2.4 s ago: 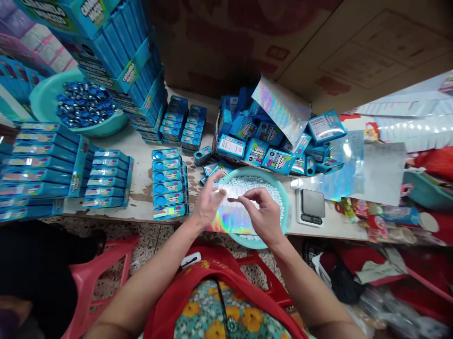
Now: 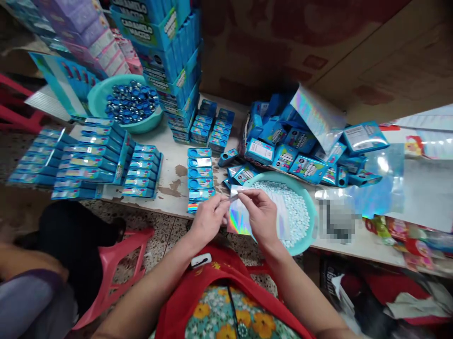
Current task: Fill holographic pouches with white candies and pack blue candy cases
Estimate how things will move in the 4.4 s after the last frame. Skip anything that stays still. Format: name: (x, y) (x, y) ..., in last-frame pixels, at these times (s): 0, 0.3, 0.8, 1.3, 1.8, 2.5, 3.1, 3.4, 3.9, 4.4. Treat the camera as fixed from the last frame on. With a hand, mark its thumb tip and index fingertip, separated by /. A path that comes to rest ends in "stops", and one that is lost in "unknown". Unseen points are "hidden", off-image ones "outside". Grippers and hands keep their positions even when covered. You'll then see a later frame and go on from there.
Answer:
holographic sticker sheet with white backing: (256, 215) (256, 215) (256, 215) (264, 210) (261, 213) stops
holographic sticker strip: (233, 197) (191, 184) (198, 183) stops
holographic sticker strip: hidden hidden hidden hidden hidden hidden (263, 197) (212, 178) (192, 169) (193, 171)
left hand: (229, 201)/(231, 207) (183, 185)/(184, 179) (181, 182)/(179, 176) (239, 200)/(235, 188) (232, 192)/(234, 195) (231, 191)/(234, 196) (261, 202)/(260, 196) (197, 185)/(203, 185) (190, 168)/(193, 172) (185, 174)/(186, 169)
right hand: (240, 195)/(241, 194) (199, 179)/(199, 180) (204, 181)/(211, 173) (249, 186)/(245, 179) (236, 194)/(233, 187) (234, 195)/(232, 192) (270, 198)/(271, 200) (221, 178)/(224, 181) (197, 169)/(202, 172) (201, 170)/(209, 166)

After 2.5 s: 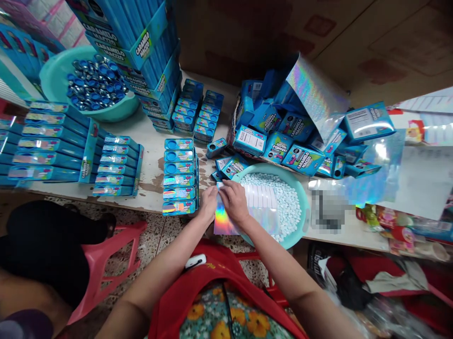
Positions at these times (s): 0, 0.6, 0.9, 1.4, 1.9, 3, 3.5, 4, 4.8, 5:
holographic sticker sheet with white backing: (247, 210) (248, 209) (248, 209) (248, 209) (248, 209) (259, 214) (283, 249) outside (225, 292) (257, 258)
holographic sticker strip: hidden (248, 198) (184, 179) (159, 168) (169, 168) (187, 170) hidden hidden hidden hidden
left hand: (218, 187)/(221, 192) (246, 203)/(246, 196) (167, 187)/(178, 185) (158, 166)/(164, 171) (161, 170)/(163, 164) (233, 207)/(226, 193) (243, 261)/(230, 224) outside (200, 268)/(197, 265) (239, 234)/(237, 222)
right hand: (221, 192)/(219, 188) (256, 200)/(257, 202) (197, 177)/(202, 180) (165, 168)/(173, 171) (179, 166)/(188, 161) (289, 213)/(291, 207) (339, 270)/(336, 238) outside (286, 274)/(278, 261) (307, 247)/(299, 235)

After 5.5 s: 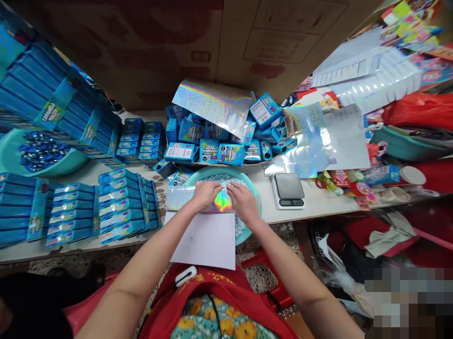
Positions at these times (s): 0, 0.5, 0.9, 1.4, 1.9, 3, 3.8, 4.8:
holographic sticker sheet with white backing: (202, 224) (196, 217) (192, 219) (192, 219) (189, 216) (199, 224) (198, 218) (182, 217)
holographic sticker strip: hidden (233, 190) (173, 193) (104, 190) (116, 185) stops
holographic sticker strip: hidden hidden hidden hidden hidden hidden (222, 198) (105, 178)
left hand: (221, 187)/(219, 192) (219, 182)/(221, 183) (163, 196)/(172, 197) (90, 192)/(93, 189) (77, 187)/(79, 183) (216, 183)/(217, 185) (213, 180)/(217, 179) (95, 185)/(98, 181)
right hand: (229, 191)/(226, 185) (236, 189)/(237, 191) (169, 191)/(176, 192) (107, 183)/(114, 184) (164, 184)/(173, 169) (218, 199)/(219, 188) (223, 197)/(226, 199) (112, 176)/(122, 168)

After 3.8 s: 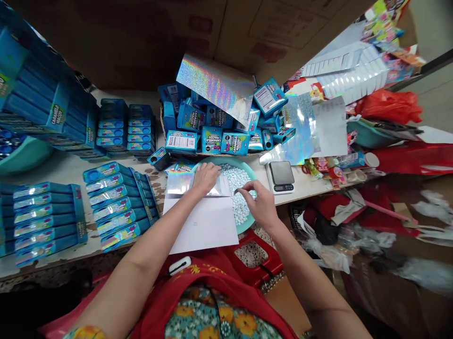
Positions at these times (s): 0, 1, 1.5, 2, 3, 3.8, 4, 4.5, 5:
holographic sticker sheet with white backing: (201, 211) (191, 212) (191, 212) (191, 212) (200, 219) (205, 213) (208, 211) (189, 216) (207, 211)
pack of six blue candy cases: (115, 205) (115, 205) (124, 212) (8, 224) stops
holographic sticker strip: (237, 190) (92, 177) (86, 182) hidden hidden hidden hidden hidden hidden
creased holographic sticker strip: hidden hidden hidden hidden hidden hidden (221, 189) (198, 195) (205, 216)
left hand: (221, 172)/(223, 171) (79, 186)/(82, 181) (71, 211)/(95, 195) outside (210, 176)/(210, 176) (215, 173)/(216, 177) (217, 169)/(220, 165) (168, 197)/(171, 192) (204, 222)/(204, 213)
right hand: (239, 189)/(241, 191) (102, 173)/(113, 164) unknown

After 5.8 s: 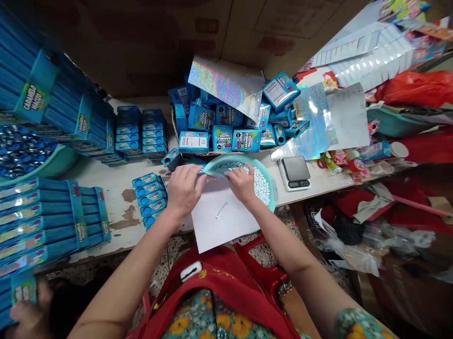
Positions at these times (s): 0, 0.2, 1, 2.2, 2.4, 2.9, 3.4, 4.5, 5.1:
holographic sticker sheet with white backing: (223, 209) (224, 208) (224, 216) (223, 201) (223, 201) (223, 201) (224, 201) (225, 201) (231, 201)
holographic sticker strip: hidden hidden hidden (154, 237) (155, 232) (161, 229) stops
holographic sticker strip: hidden hidden hidden hidden hidden hidden hidden (244, 186) (161, 225)
left hand: (205, 179)/(204, 171) (218, 176)/(212, 175) (228, 175)/(227, 179) (137, 245)/(142, 243) (138, 237)/(143, 235) (149, 241)/(149, 236) (218, 167)/(214, 163) (228, 165)/(230, 165) (144, 229)/(149, 227)
right hand: (229, 176)/(225, 173) (231, 188)/(226, 187) (236, 185)/(233, 174) (154, 234)/(156, 234) (155, 229)/(156, 229) (165, 227)/(165, 221) (233, 179)/(229, 180) (251, 182)/(250, 183) (161, 219)/(163, 221)

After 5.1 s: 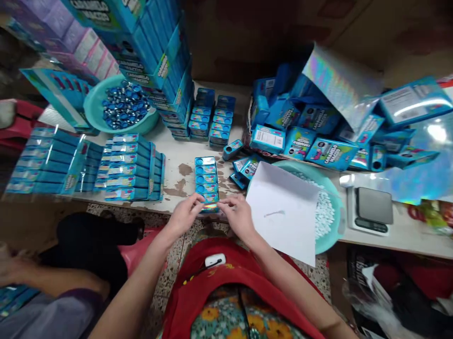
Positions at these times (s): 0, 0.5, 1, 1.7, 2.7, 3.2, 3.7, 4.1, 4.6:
holographic sticker sheet with white backing: (285, 211) (285, 211) (274, 207) (274, 217) (281, 211) stops
holographic sticker strip: (210, 205) (204, 198) (204, 198) (204, 198) (204, 198) (204, 198) (204, 198) (204, 198) hidden
holographic sticker strip: hidden hidden hidden hidden (317, 195) (273, 200) (201, 189) (204, 189) hidden
left hand: (205, 204)/(207, 204) (194, 196)/(195, 193) (224, 181)/(222, 173) (296, 176)/(295, 179) (291, 174)/(291, 177) (267, 201)/(266, 206) (193, 187)/(195, 185) (198, 190)/(195, 187) (299, 175)/(290, 169)
right hand: (221, 202)/(221, 203) (211, 195)/(216, 191) (290, 179)/(295, 172) (299, 191)/(312, 176) (330, 196)/(326, 197) (281, 199)/(281, 202) (209, 186)/(211, 187) (216, 186)/(220, 180) (298, 193)/(290, 189)

